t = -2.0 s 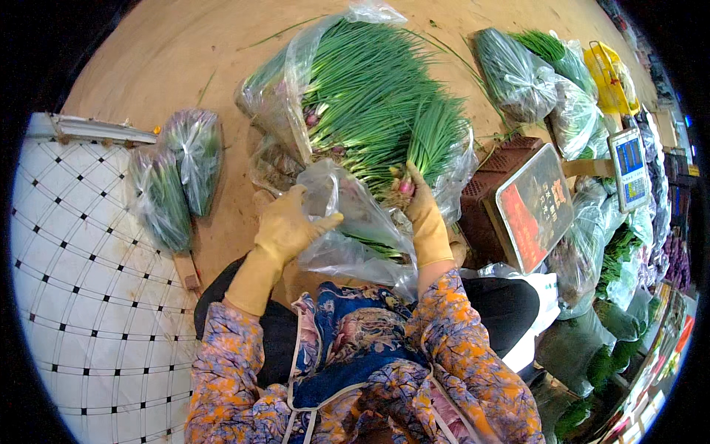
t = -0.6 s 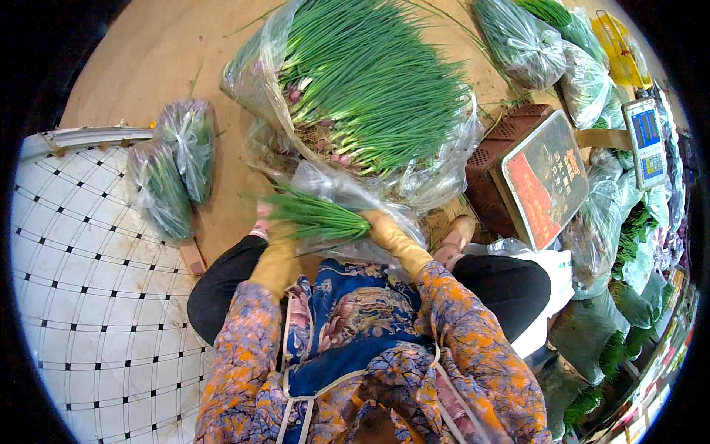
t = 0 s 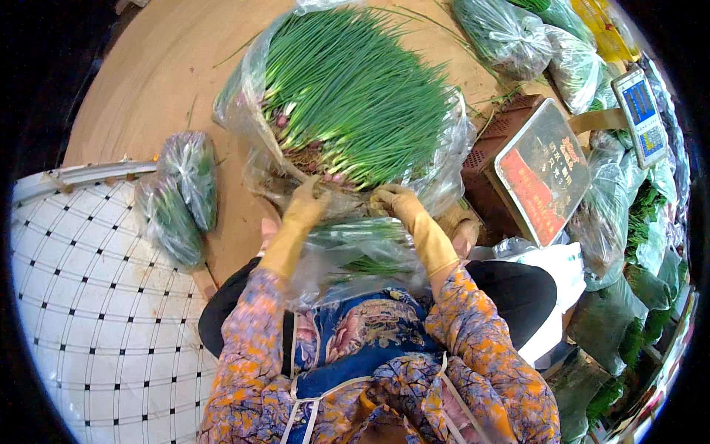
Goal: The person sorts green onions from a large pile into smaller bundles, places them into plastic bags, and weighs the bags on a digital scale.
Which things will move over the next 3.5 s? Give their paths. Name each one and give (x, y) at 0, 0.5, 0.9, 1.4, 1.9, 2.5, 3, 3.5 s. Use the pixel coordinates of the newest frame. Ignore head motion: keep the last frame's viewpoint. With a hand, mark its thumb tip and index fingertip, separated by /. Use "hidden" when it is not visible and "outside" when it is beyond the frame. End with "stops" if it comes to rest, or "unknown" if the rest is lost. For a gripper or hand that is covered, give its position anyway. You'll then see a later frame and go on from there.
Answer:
large bunch of green onions: hidden hidden (385, 161) (386, 166) (406, 171) (394, 157) (415, 160) (402, 162)
left hand: (325, 195)/(315, 178) (369, 210)/(367, 194) (360, 198)/(345, 178) (347, 185)/(333, 172) (343, 179)/(330, 173) (363, 181)/(342, 164) (404, 200)/(398, 185) (363, 176)/(336, 172)
right hand: (370, 199)/(368, 202) (371, 181)/(369, 183) (377, 182)/(371, 185) (379, 184)/(374, 188) (400, 182)/(394, 183) (390, 163)/(383, 170) (409, 180)/(392, 185) (393, 172)/(387, 172)

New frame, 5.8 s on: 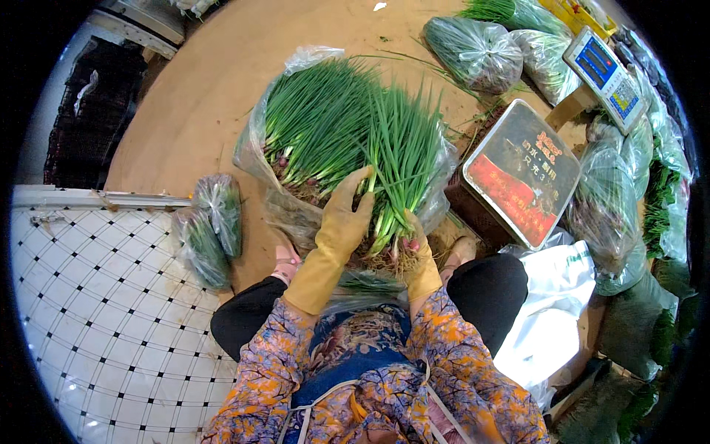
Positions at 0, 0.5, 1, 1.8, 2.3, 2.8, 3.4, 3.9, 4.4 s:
clear plastic bag: (364, 291) (364, 291) (364, 291) (364, 291) (364, 291) (364, 291) (364, 291) (336, 291) (317, 277)
large bunch of green onions: (402, 172) (408, 187) (408, 188) (424, 187) (421, 185) (416, 181) (416, 184) (366, 209) (365, 206)
left hand: (369, 195)/(365, 169) (359, 203)/(363, 183) (378, 191)/(371, 181) (344, 167)/(348, 165) (397, 171)/(387, 181) (396, 201)/(374, 176) (389, 195)/(382, 161) (297, 293)/(285, 287) (275, 259)/(282, 260)
right hand: (403, 219)/(386, 210) (429, 257)/(403, 215) (434, 260)/(405, 215) (436, 255)/(408, 214) (436, 246)/(409, 207) (423, 230)/(400, 197) (409, 242)/(382, 213) (374, 249)/(344, 226) (363, 238)/(355, 233)

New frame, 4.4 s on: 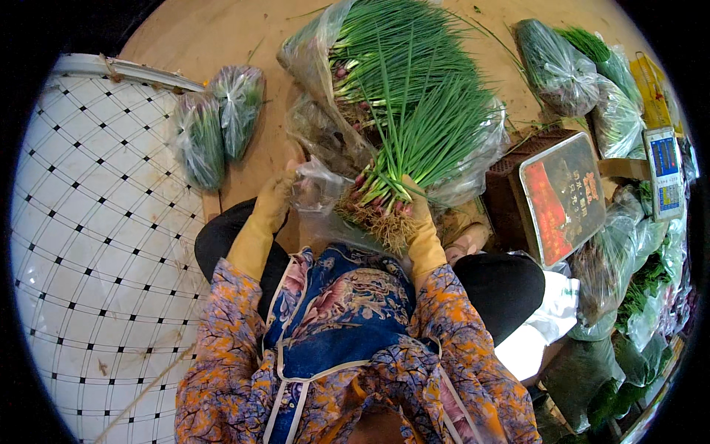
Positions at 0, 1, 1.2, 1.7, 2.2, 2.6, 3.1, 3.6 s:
clear plastic bag: (333, 211) (331, 200) (337, 214) (342, 183) (318, 174) (337, 202) (389, 236) (607, 230)
large bunch of green onions: (410, 155) (408, 160) (397, 156) (332, 182) (348, 192) (330, 203) (397, 262) (600, 225)
left hand: (293, 176)/(299, 179) (297, 179)/(313, 178) (294, 185)/(318, 175) (266, 145)/(274, 146) (248, 142)/(265, 134) (234, 142)/(250, 133) (173, 31)/outside (620, 125)/(619, 114)
right hand: (397, 187)/(387, 178) (410, 170)/(378, 171) (396, 168)/(373, 171) (367, 229)/(364, 190) (380, 198)/(387, 179) (448, 262)/(444, 254) (607, 256)/(604, 240) (652, 286)/(659, 269)

